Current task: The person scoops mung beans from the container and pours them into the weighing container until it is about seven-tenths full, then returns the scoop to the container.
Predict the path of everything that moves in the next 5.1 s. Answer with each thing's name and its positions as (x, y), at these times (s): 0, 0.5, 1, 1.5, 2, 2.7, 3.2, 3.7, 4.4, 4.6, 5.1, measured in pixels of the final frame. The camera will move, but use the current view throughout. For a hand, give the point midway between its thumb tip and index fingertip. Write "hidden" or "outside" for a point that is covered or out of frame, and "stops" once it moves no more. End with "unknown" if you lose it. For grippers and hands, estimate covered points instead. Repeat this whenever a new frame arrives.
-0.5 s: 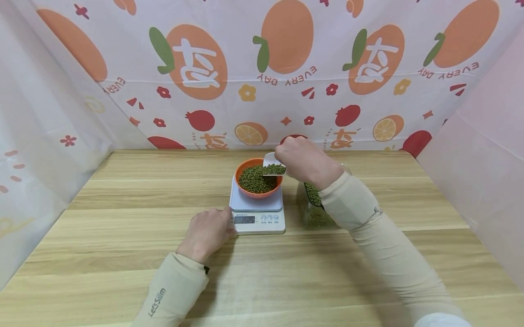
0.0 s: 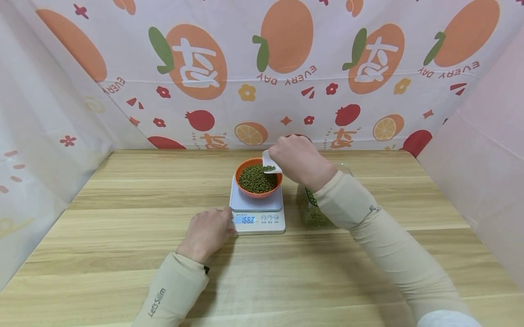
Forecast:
white plastic scoop: (271, 163) (268, 161) (270, 163) (270, 164) (278, 160) (297, 161) (311, 165) (322, 168) (321, 188) (319, 191) (320, 193)
right hand: (269, 157) (264, 160) (267, 159) (268, 160) (280, 158) (300, 166) (315, 172) (326, 179) (321, 190) stops

